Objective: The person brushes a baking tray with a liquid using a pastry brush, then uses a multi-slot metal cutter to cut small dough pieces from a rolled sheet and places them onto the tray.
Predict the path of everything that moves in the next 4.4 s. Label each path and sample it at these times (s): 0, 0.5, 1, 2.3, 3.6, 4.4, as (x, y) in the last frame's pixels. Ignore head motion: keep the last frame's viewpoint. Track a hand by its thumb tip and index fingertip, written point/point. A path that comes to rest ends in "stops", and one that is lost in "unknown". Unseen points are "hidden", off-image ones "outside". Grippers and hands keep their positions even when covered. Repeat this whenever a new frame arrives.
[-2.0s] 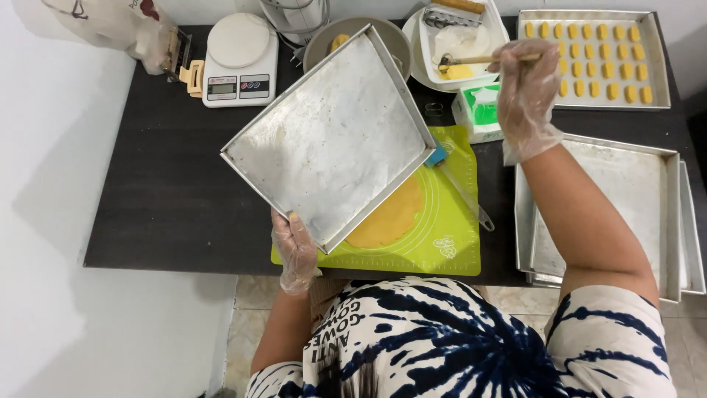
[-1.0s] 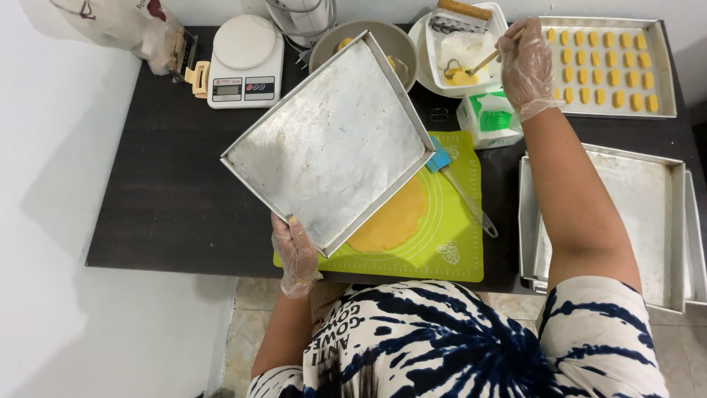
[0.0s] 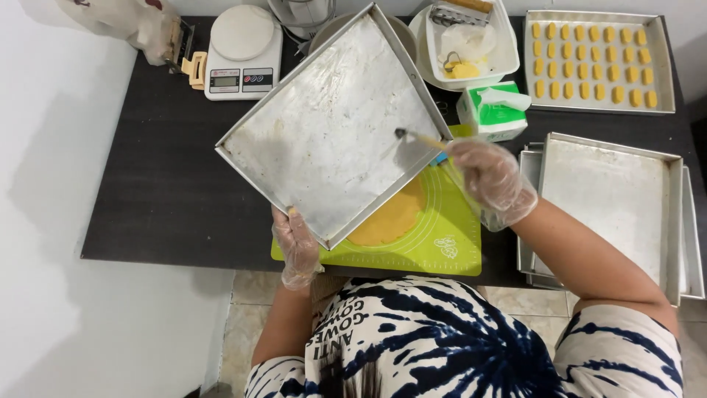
rectangular metal baking tray: (336, 130) (337, 133) (335, 133) (366, 138) (396, 142) (400, 137)
wooden-handled pastry brush: (444, 147) (441, 154) (451, 149) (466, 176) (460, 215) (433, 225)
left hand: (292, 210)/(291, 187) (297, 213)/(298, 191) (294, 214)/(290, 189) (312, 205)/(308, 177) (337, 203)/(326, 174) (340, 199)/(331, 171)
right hand: (462, 159)/(455, 159) (442, 164)/(441, 164) (458, 156)/(489, 153) (473, 178)/(473, 184) (478, 216)/(472, 220) (449, 232)/(444, 241)

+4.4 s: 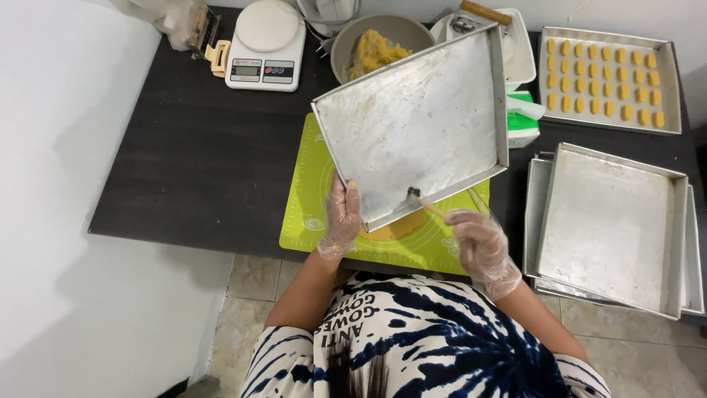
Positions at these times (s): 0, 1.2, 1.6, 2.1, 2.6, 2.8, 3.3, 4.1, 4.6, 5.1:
rectangular metal baking tray: (418, 127) (431, 134) (431, 138) (384, 131) (374, 131) (371, 132) (374, 128) (412, 118) (423, 123) (419, 124)
wooden-handled pastry brush: (444, 216) (446, 188) (432, 202) (553, 171) (535, 54) (518, 54) (516, 54) (446, 214) (414, 223) (437, 200)
left hand: (354, 185)/(347, 157) (362, 188)/(356, 161) (365, 188)/(358, 163) (326, 186)/(322, 164) (322, 189)/(315, 165) (319, 189)/(310, 166) (322, 187)/(314, 165) (347, 179)/(342, 151) (359, 185)/(350, 160) (354, 183)/(347, 155)
right hand: (459, 224)/(454, 232) (475, 202)/(471, 210) (455, 217)/(446, 221) (593, 180)/(601, 185) (553, 46)/(554, 43) (530, 40)/(532, 40) (531, 42)/(532, 41) (461, 223)/(465, 223) (425, 225)/(425, 230) (455, 213)/(452, 222)

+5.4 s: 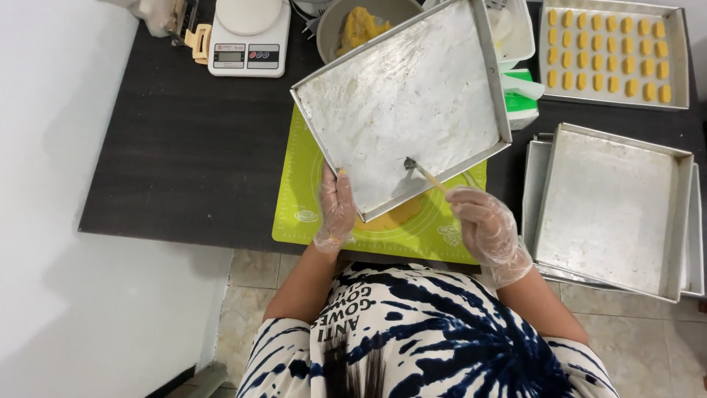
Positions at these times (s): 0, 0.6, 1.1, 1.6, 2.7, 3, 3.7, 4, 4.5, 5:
rectangular metal baking tray: (405, 108) (403, 110) (400, 112) (399, 116) (397, 119) (401, 122) (418, 132) (427, 139) (443, 148) (407, 133)
wooden-handled pastry brush: (440, 187) (444, 207) (500, 170) (508, 159) (511, 170) (493, 169) (441, 194) (416, 199) (406, 168) (446, 194)
left hand: (344, 172)/(331, 145) (342, 176)/(331, 148) (337, 178)/(328, 152) (335, 176)/(328, 147) (334, 176)/(326, 146) (336, 176)/(329, 146) (349, 180)/(343, 149) (366, 184)/(358, 151) (373, 190)/(370, 155) (341, 189)/(336, 160)
right hand: (461, 200)/(453, 211) (458, 210)/(454, 220) (510, 172)/(506, 180) (521, 166)/(516, 176) (524, 174)/(523, 187) (508, 183)/(507, 195) (449, 209)/(457, 224) (428, 213)/(436, 227) (417, 185)/(424, 196) (460, 197)/(467, 203)

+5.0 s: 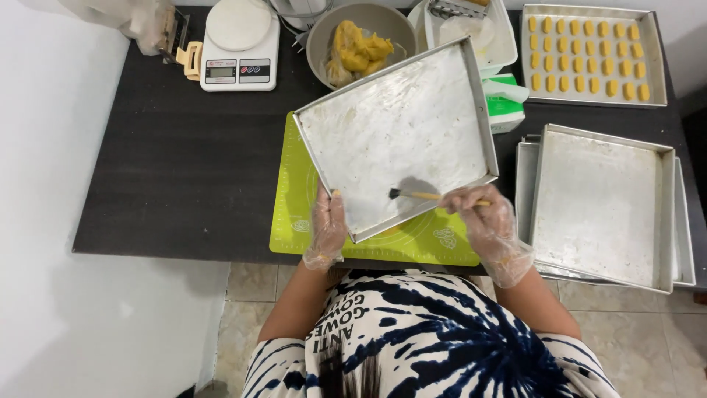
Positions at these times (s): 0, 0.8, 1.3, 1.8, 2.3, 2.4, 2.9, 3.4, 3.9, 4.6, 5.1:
rectangular metal baking tray: (399, 140) (350, 143) (355, 146) (438, 149) (607, 167) (626, 174) (616, 206) stops
wooden-handled pastry brush: (440, 198) (527, 40) (500, 61) (495, 63) (490, 65) stops
multi-slot metal cutter with wooden handle: (344, 161) (344, 161) (344, 161) (344, 161) (344, 161) (344, 161) (344, 161) (344, 161) (344, 161) (347, 169) (351, 144)
left hand: (337, 197)/(331, 169) (292, 198)/(285, 172) (294, 199)/(287, 174) (353, 192)/(343, 164) (501, 205)/(495, 155) (520, 209)/(517, 161) (542, 237)/(544, 192) (524, 236)/(529, 186) (358, 165)/(340, 130) (332, 174)/(329, 156) (321, 170)/(315, 140)
right hand: (453, 200)/(460, 206) (545, 42)/(543, 41) (482, 71)/(489, 58) (538, 167)/(542, 132) outside/(703, 194) outside outside/(703, 232) outside (457, 213)/(456, 198) (361, 162)/(352, 152) (364, 141)/(357, 128)

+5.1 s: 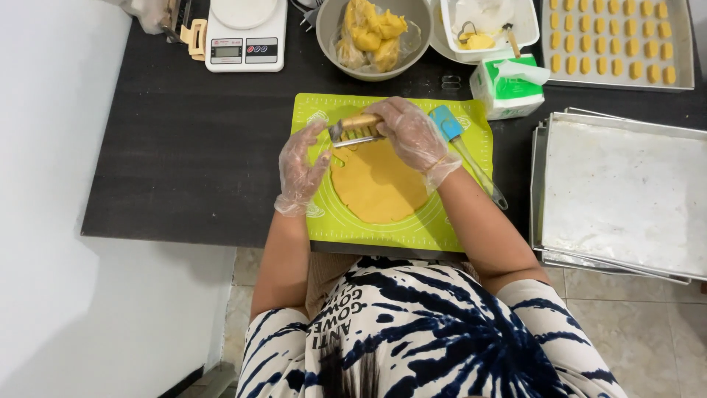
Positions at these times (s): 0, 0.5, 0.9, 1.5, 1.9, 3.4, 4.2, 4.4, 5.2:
multi-slot metal cutter with wooden handle: (360, 128) (421, 145) (407, 186) (440, 187) (425, 201) (415, 188) (439, 185) (430, 182) (412, 175)
small oblong yellow dough piece: hidden hidden hidden hidden (432, 189) (428, 188) (472, 183) (469, 182) (640, 134)
left hand: (331, 154)/(325, 123) (386, 188)/(378, 144) (423, 207)/(426, 183) (411, 197)/(402, 168) (420, 190)/(431, 181) (414, 186)/(409, 155) (434, 184)/(432, 154) (425, 182)/(423, 151) (407, 176)/(401, 150)
right hand: (374, 125)/(368, 111) (433, 160)/(435, 143) (432, 197)/(424, 181) (431, 187)/(434, 167) (428, 203)/(420, 204) (430, 194)/(441, 152) (457, 195)/(465, 191) (463, 190)/(467, 189) (642, 141)/(649, 129)

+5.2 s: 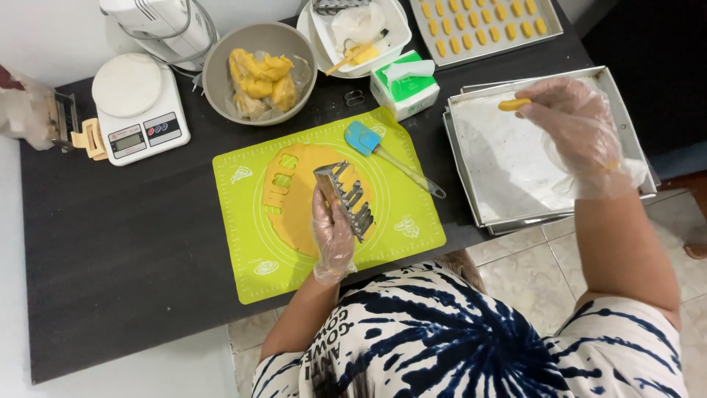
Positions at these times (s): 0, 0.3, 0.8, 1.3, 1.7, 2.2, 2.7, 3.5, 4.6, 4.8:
multi-slot metal cutter with wooden handle: (344, 201) (343, 199) (344, 198) (344, 199) (344, 200) (343, 199) (343, 200) (382, 219) (366, 211) (359, 211)
small oblong yellow dough piece: (514, 105) (495, 104) (472, 104) (469, 109) (469, 110) (469, 108) (469, 108) (466, 118) stops
left hand: (337, 206)/(321, 185) (337, 202)/(323, 180) (338, 201)/(323, 178) (337, 208)/(325, 186) (337, 206)/(324, 183) (336, 207)/(323, 184) (336, 205)/(323, 184) (379, 219)/(379, 188) (366, 209)/(358, 179) (355, 206)/(346, 179)
right hand: (521, 108)/(521, 98) (503, 105)/(495, 97) (479, 104)/(474, 101) (476, 117)/(471, 107) (481, 114)/(474, 105) (482, 113)/(471, 103) (477, 105)/(467, 97) (394, 212)/(384, 185) (384, 199)/(377, 180) (376, 228)/(381, 204)

